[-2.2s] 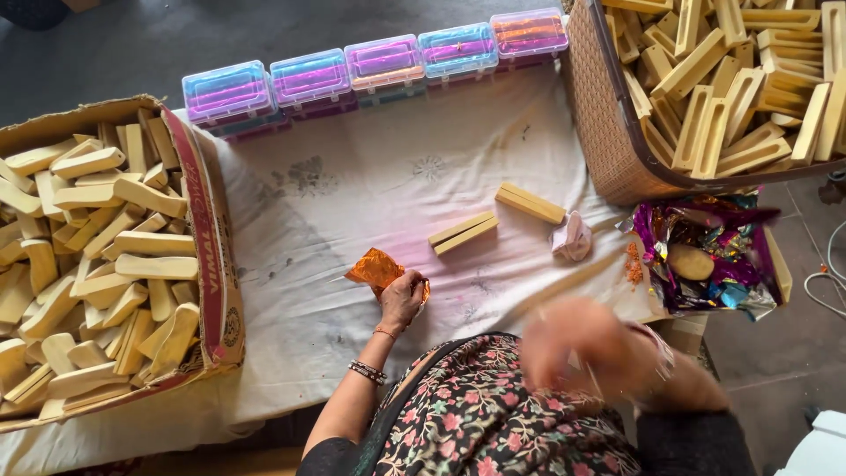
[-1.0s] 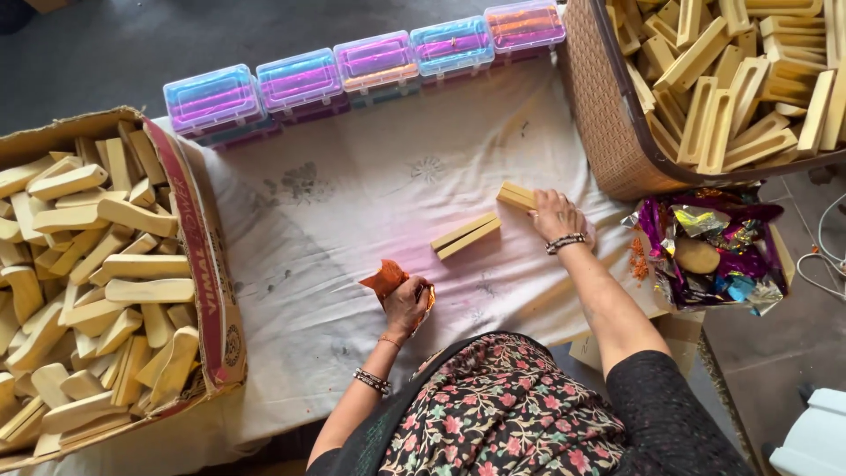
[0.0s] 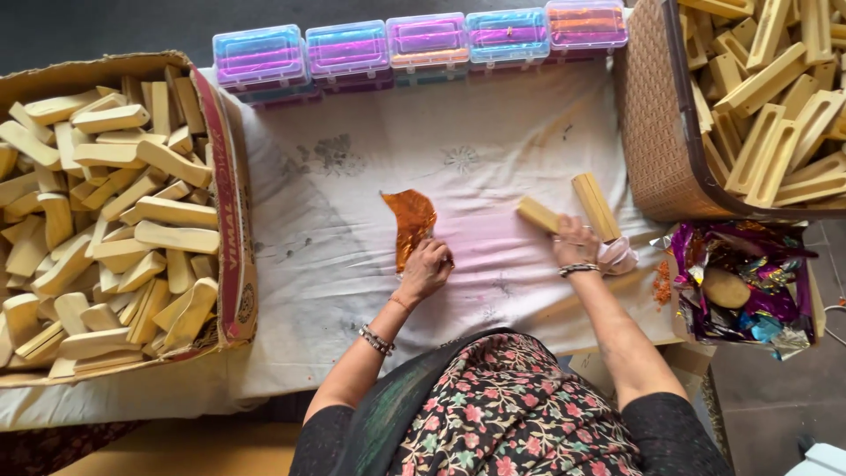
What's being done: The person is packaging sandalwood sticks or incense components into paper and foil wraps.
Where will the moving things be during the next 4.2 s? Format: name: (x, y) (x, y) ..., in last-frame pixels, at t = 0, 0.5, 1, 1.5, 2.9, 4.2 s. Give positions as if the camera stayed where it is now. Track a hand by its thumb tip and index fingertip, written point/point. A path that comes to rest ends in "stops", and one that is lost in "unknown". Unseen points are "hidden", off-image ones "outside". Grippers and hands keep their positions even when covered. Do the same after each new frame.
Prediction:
orange and silver foil sheet: (414, 225) (429, 228) (472, 199) (474, 230) (466, 206) (465, 208)
stacked pair of wooden pieces: (545, 218) (566, 227) stops
left hand: (447, 261)/(446, 258) (485, 257)/(486, 245) (440, 239)/(438, 222) (459, 230)/(428, 206) (467, 237)/(480, 212) (476, 268)/(473, 238)
right hand: (556, 231)/(558, 219) (481, 256)/(483, 239) (508, 229)/(507, 226) (474, 264)/(472, 255) (483, 268)/(480, 236) (483, 273)/(482, 233)

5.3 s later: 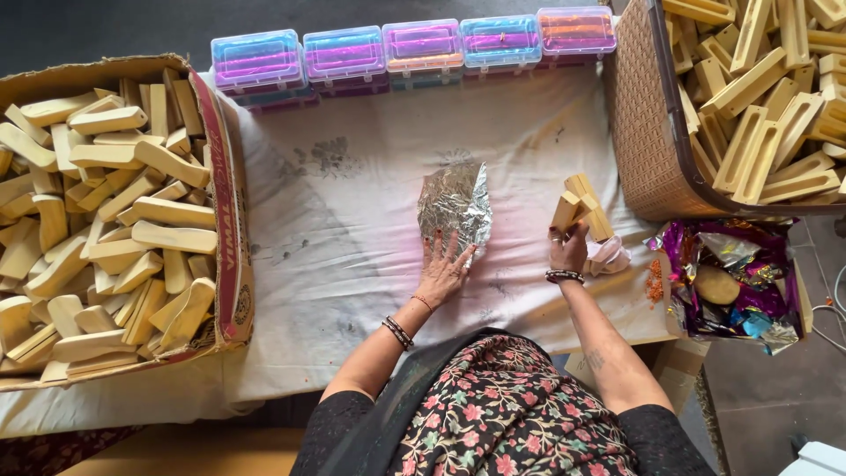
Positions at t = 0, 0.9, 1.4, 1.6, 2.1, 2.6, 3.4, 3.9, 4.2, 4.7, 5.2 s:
stacked pair of wooden pieces: (566, 217) (507, 212) (460, 238) (461, 249) (464, 252) (465, 249) hidden hidden hidden hidden hidden
left hand: (468, 268)/(476, 243) (463, 270)/(486, 257) (465, 273)/(459, 255) (450, 259)/(444, 260) (459, 283)/(454, 246) (446, 260)/(454, 248) (453, 248)/(456, 240) (443, 245)/(452, 234) stops
right hand: (551, 224)/(574, 219) (510, 232)/(515, 217) (492, 248)/(480, 231) (491, 251)/(478, 236) (485, 259)/(475, 236) (486, 257)/(474, 238) (480, 235)/(479, 233) (500, 220)/(498, 218) (486, 241)/(483, 236) (506, 222)/(502, 225) (484, 246)/(475, 226)

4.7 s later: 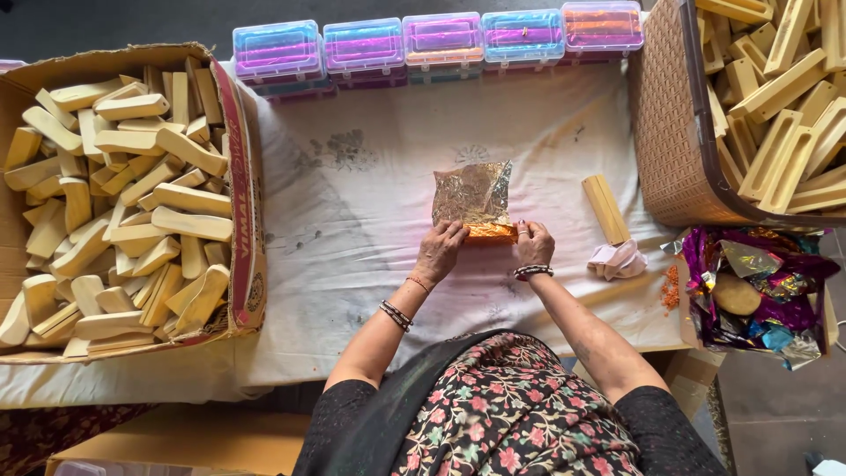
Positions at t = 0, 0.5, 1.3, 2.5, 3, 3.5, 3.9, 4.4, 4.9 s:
left hand: (458, 240)/(467, 229) (458, 239)/(467, 224) (454, 240)/(459, 222) (462, 245)/(460, 227) (456, 231)/(463, 218) (457, 223)/(460, 204) (457, 231)/(459, 219) (460, 220)/(461, 214) (462, 216)/(462, 211)
right hand: (522, 220)/(518, 223) (499, 245)/(490, 224) (503, 238)/(489, 221) (497, 242)/(495, 226) (498, 228)/(494, 218) (495, 217)/(493, 207) (497, 234)/(492, 212) (500, 223)/(493, 215) (500, 221)/(493, 212)

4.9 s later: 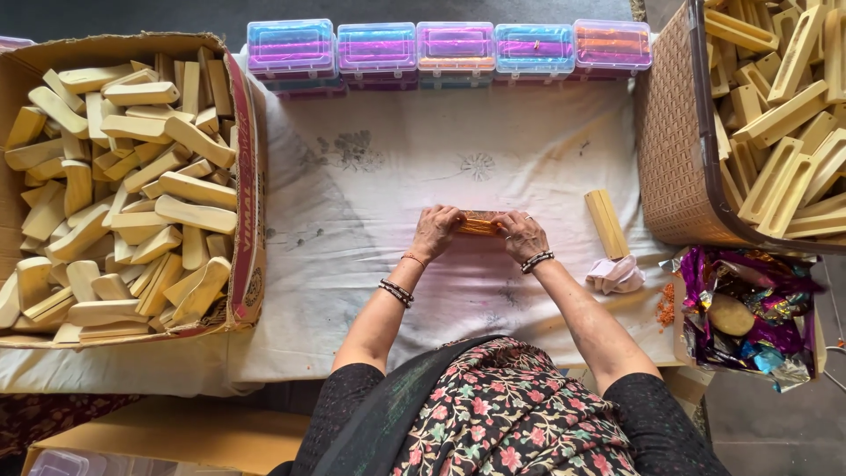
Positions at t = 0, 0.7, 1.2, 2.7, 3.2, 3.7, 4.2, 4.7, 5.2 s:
orange and silver foil sheet: (480, 222) (477, 237) (482, 232) (483, 233) (491, 238) (506, 243) (606, 169) (626, 166) (631, 168)
left hand: (463, 223)/(463, 218) (460, 234)/(463, 224) (460, 228)/(464, 225) (486, 238)/(480, 228) (486, 231)/(471, 215) (470, 227)/(465, 215) (476, 260)/(476, 228) stops
right hand: (500, 230)/(494, 221) (500, 238)/(493, 229) (504, 234)/(496, 225) (511, 264)/(505, 232) (507, 267)/(508, 240) (520, 270)/(517, 249) (601, 215)/(609, 196) (615, 213)/(625, 200) (619, 213)/(629, 207)

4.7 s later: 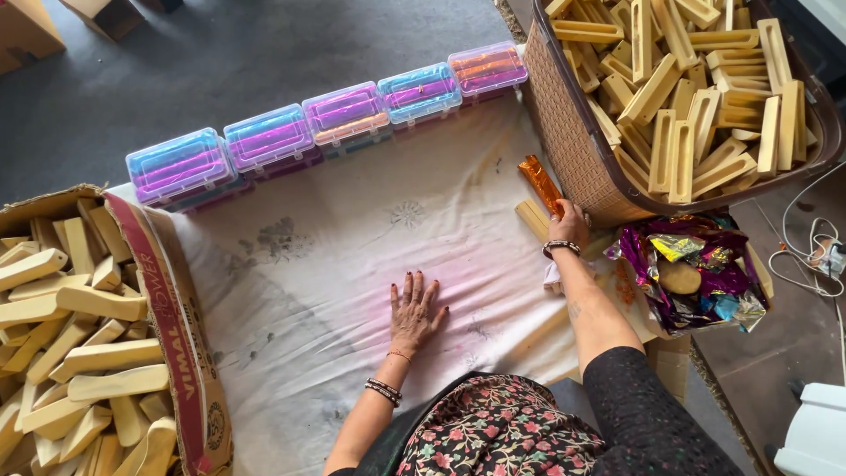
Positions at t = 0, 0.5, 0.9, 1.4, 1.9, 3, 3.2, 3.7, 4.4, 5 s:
orange and silver foil sheet: (542, 186) (545, 194) (564, 213) stops
stacked pair of wooden pieces: (535, 222) (535, 222) (530, 229) (465, 291) (481, 292) (474, 305) (485, 299) (480, 295) (475, 290) (479, 271)
small pink cloth: (553, 279) (553, 279) (553, 279) (553, 279) (555, 275) (499, 300) (485, 308) (487, 314) (511, 271) (490, 308)
left hand: (445, 309)/(434, 278) (444, 307)/(433, 277) (442, 309)/(432, 280) (442, 313)/(431, 281) (467, 312)/(457, 292) (467, 324)/(457, 304) (456, 321)/(455, 308) (467, 317)/(473, 309) (452, 304)/(459, 291) (463, 294)/(465, 281)
right hand: (555, 215)/(559, 200) (557, 217)/(564, 209) (542, 250)/(553, 231) (497, 293)/(493, 270) (555, 269)/(552, 259) (492, 295)/(483, 286) (482, 310)/(468, 301) (475, 316)/(470, 306) (503, 271)/(490, 262) (492, 281)/(485, 285)

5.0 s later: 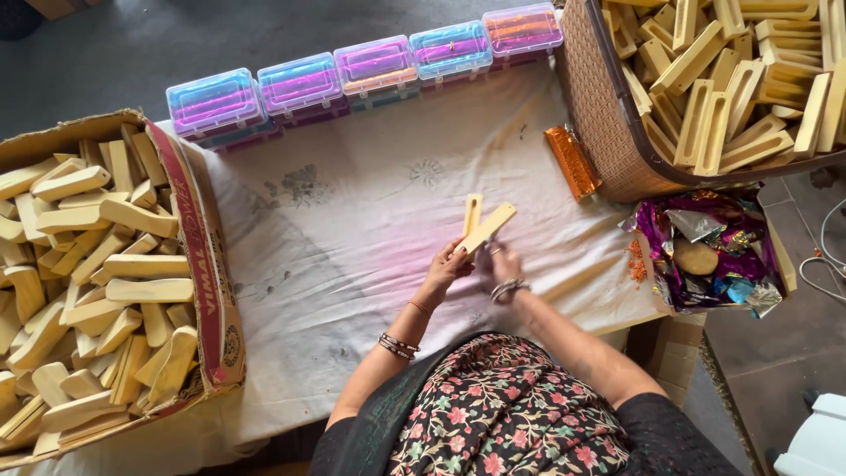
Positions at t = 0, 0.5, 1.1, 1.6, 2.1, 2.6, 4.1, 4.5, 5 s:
stacked pair of wooden pieces: (481, 227) (470, 218) (468, 221) (469, 237) (473, 235) (473, 233) (478, 237) (485, 241) (480, 246)
small pink cloth: (486, 258) (475, 239) (471, 231) (511, 235) (447, 253) (447, 256) (494, 244) (502, 252) (497, 253)
left hand: (463, 249)/(468, 237) (461, 251)/(470, 258) (465, 255)/(464, 253) (451, 262)/(443, 241) (446, 268)/(438, 249) (446, 267)/(439, 250) (458, 256)/(457, 263) (464, 267)/(467, 272) (452, 258)/(463, 261)
right hand: (494, 239)/(487, 243) (475, 234)/(471, 236) (470, 222)/(475, 213) (504, 254)/(507, 231) (468, 254)/(446, 242) (467, 251)/(450, 239) (498, 235)/(492, 236) (502, 216)/(489, 216) (490, 231)/(492, 229)

